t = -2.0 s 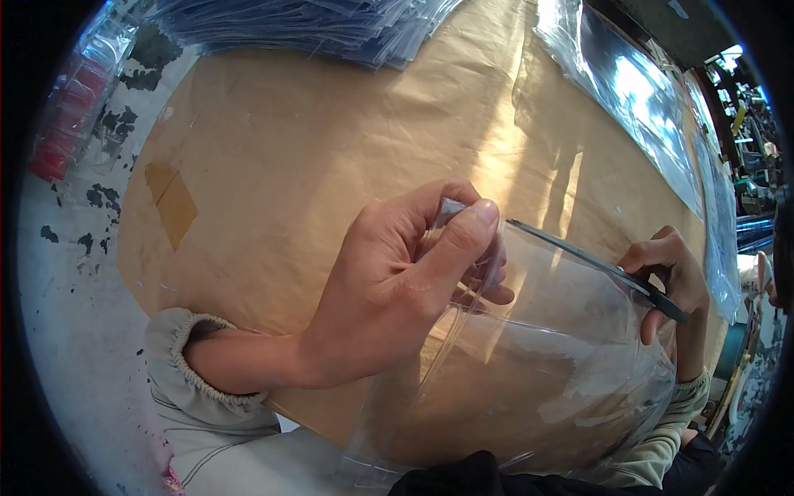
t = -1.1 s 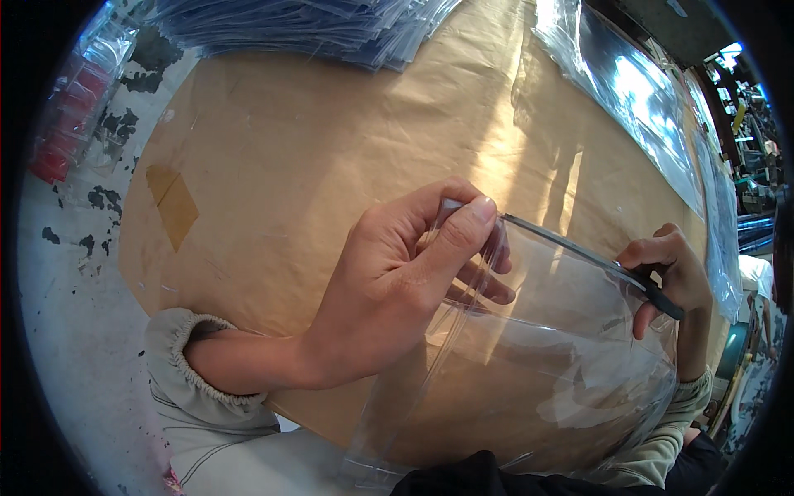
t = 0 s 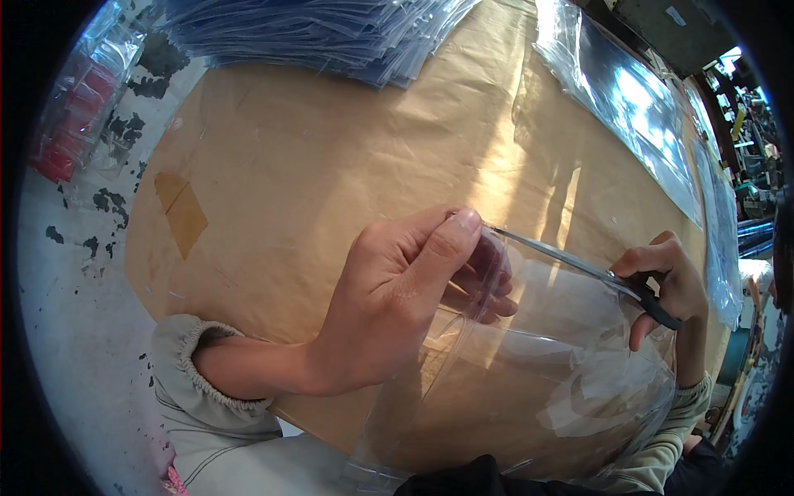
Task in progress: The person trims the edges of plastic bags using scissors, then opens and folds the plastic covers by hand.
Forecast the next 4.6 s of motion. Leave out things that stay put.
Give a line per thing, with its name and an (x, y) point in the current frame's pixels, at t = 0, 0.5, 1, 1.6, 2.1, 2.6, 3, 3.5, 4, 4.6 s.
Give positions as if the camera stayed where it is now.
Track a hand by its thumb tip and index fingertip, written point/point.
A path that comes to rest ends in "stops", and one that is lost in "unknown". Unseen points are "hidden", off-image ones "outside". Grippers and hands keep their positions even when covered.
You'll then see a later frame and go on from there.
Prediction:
black-handled scissors: (615, 281) (614, 280) (611, 279) (611, 281) (609, 284) (605, 282) (603, 280) (603, 281) (612, 257) (653, 229)
left hand: (463, 210)/(494, 267) (466, 208)/(498, 268) (468, 210)/(498, 268) (459, 212)/(499, 269) (466, 219)/(515, 272) (484, 238)/(524, 285) (491, 253)/(526, 288) (486, 254)/(524, 277) (497, 246)/(533, 276) (461, 227)/(503, 281)
right hand: (624, 357)/(616, 282) (622, 357)/(617, 281) (619, 353)/(616, 282) (617, 350)/(615, 284) (617, 360)/(614, 290) (611, 356)/(611, 283) (608, 351)/(608, 282) (609, 352)/(606, 286) (643, 357)/(615, 276) (643, 279)/(650, 234)

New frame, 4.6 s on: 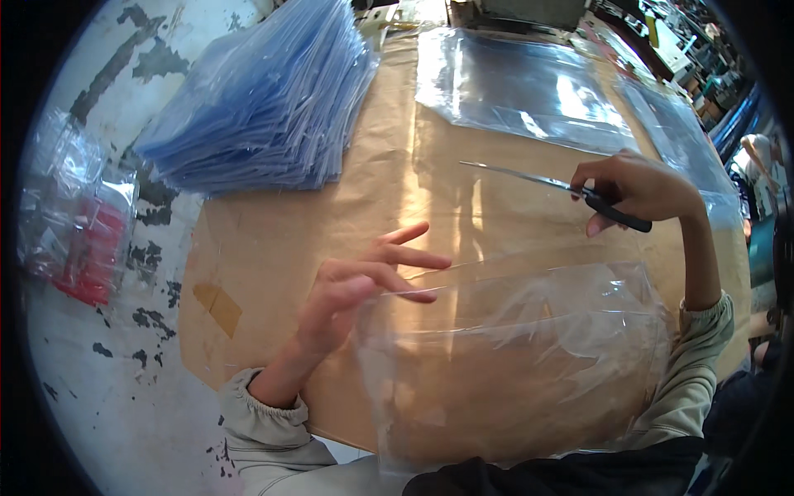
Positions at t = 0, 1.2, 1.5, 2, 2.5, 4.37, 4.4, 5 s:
black-handled scissors: (578, 192) (618, 204) stops
clear plastic cover: (511, 370) (506, 358) (528, 361) (513, 340) (506, 330) (512, 232) stops
left hand: (365, 266)/(431, 290) (210, 430)/(203, 401) (265, 337)/(377, 316) (362, 257)/(354, 211) (339, 275)/(321, 233) (431, 333)/(448, 320) (431, 333)/(448, 320) (384, 316)/(417, 304)
right hand: (588, 238)/(584, 196) (604, 244)/(599, 197) (639, 320)/(653, 286) (674, 218)/(604, 253) (617, 238)/(620, 230) (577, 350)/(565, 321) (577, 350)/(565, 321) (571, 362)/(562, 322)

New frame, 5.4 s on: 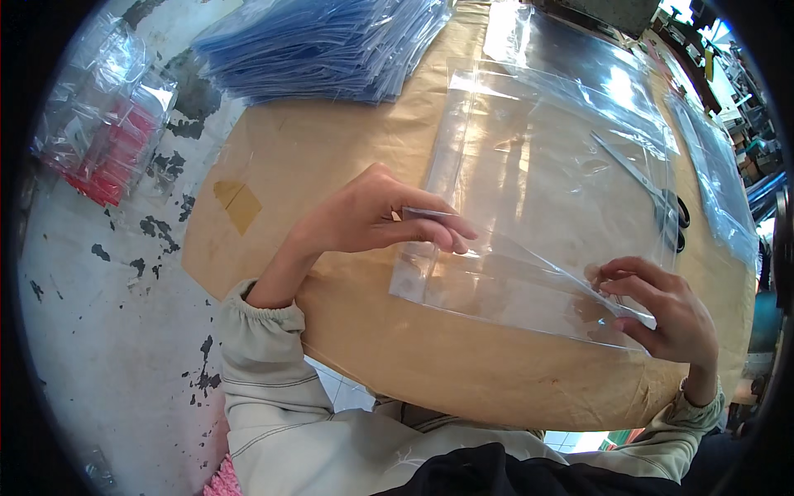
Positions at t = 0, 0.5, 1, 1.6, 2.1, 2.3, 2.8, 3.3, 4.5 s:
clear plastic cover: (546, 205) (545, 204) (541, 218) (540, 221) (543, 223) (547, 223) (566, 219) (567, 207) (560, 214)
left hand: (446, 239)/(467, 232) (453, 268)/(463, 247) (478, 223)/(477, 220) (469, 235)/(466, 227) (446, 231)/(439, 233) (446, 231)/(440, 234) (470, 258)/(464, 234) (493, 286)/(494, 231) (480, 270)/(501, 253)
right hand: (613, 328)/(611, 290) (617, 320)/(606, 292) (639, 295)/(632, 287) (643, 294)/(628, 293) (631, 291)/(614, 295) (632, 294)/(610, 295) (583, 261)/(561, 272) (565, 287)/(548, 276) (566, 261)/(558, 289)

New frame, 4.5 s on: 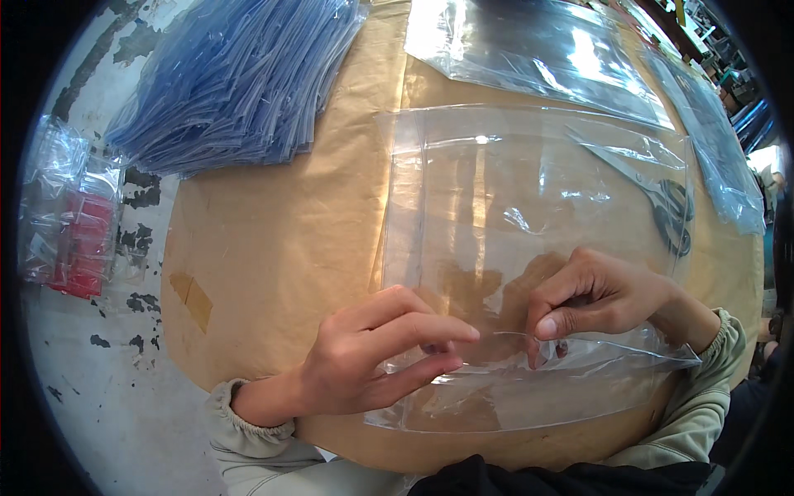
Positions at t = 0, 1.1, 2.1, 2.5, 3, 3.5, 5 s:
clear plastic cover: (533, 263) (537, 262) (535, 251) (475, 248) (466, 257) (476, 261) (505, 215)
left hand: (441, 346)/(461, 330) (447, 349)/(446, 328) (433, 295)/(420, 319) (351, 271)/(339, 297) (331, 274)/(324, 300) (316, 299)/(317, 274) (265, 358)/(240, 325)
right hand: (541, 332)/(537, 353) (544, 332)/(539, 347) (565, 348)/(535, 342) (621, 355)/(581, 350) (626, 338)/(597, 340) (630, 332)/(613, 332) (637, 295)/(623, 298)

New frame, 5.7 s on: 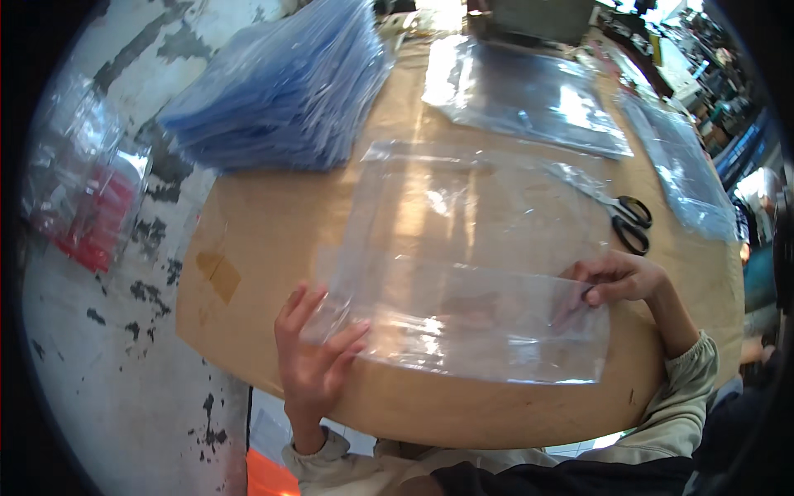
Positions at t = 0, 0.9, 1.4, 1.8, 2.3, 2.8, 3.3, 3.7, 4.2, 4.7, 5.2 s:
clear plastic cover: (474, 263) (522, 100) stops
clear plastic cover: hidden (686, 162) (679, 156) (638, 139) (524, 229) (500, 223) (490, 224) (491, 218) (478, 214) (467, 223) (473, 229)
left hand: (353, 342)/(358, 331) (135, 418)/(137, 419) (150, 295)/(148, 296) (138, 267)/(133, 253) (478, 327)/(466, 303) (458, 316)/(462, 279) (429, 309)/(433, 280) (432, 309)/(426, 286) (408, 288)/(403, 264) (397, 271)/(413, 257) (395, 306)/(414, 305)
right hand: (588, 300)/(573, 303) (655, 185)/(667, 169) (677, 180)/(677, 180) (692, 209)/(691, 197) (621, 294)/(615, 290) (586, 267)/(586, 266) (592, 269)/(584, 261) (518, 281)/(513, 270) (518, 259)/(522, 258) (533, 274)/(524, 273) (529, 307)/(524, 312)

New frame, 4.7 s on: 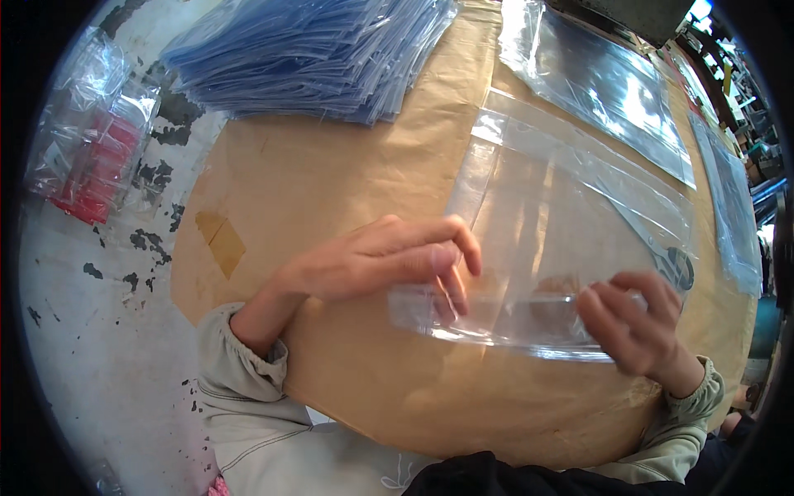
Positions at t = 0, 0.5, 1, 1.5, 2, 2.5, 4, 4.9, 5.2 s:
clear plastic cover: (558, 236) (561, 243) (567, 262) (560, 322) (546, 321) (590, 267) (544, 306) (536, 297) (550, 319)
left hand: (456, 278)/(470, 254) (441, 315)/(460, 310) (434, 285)/(426, 293) (400, 397)/(434, 377) (495, 227)/(520, 209) (464, 216)/(492, 210) (486, 253)/(480, 265) (498, 276)/(487, 282) (496, 279)/(475, 288)
right hand: (599, 300)/(591, 297) (586, 335)/(579, 339) (548, 398)/(565, 401) (600, 453)/(595, 433) (626, 251)/(634, 214) (649, 236)/(653, 225) (647, 294)/(642, 296) (643, 253)/(641, 233) (642, 243)/(639, 234)

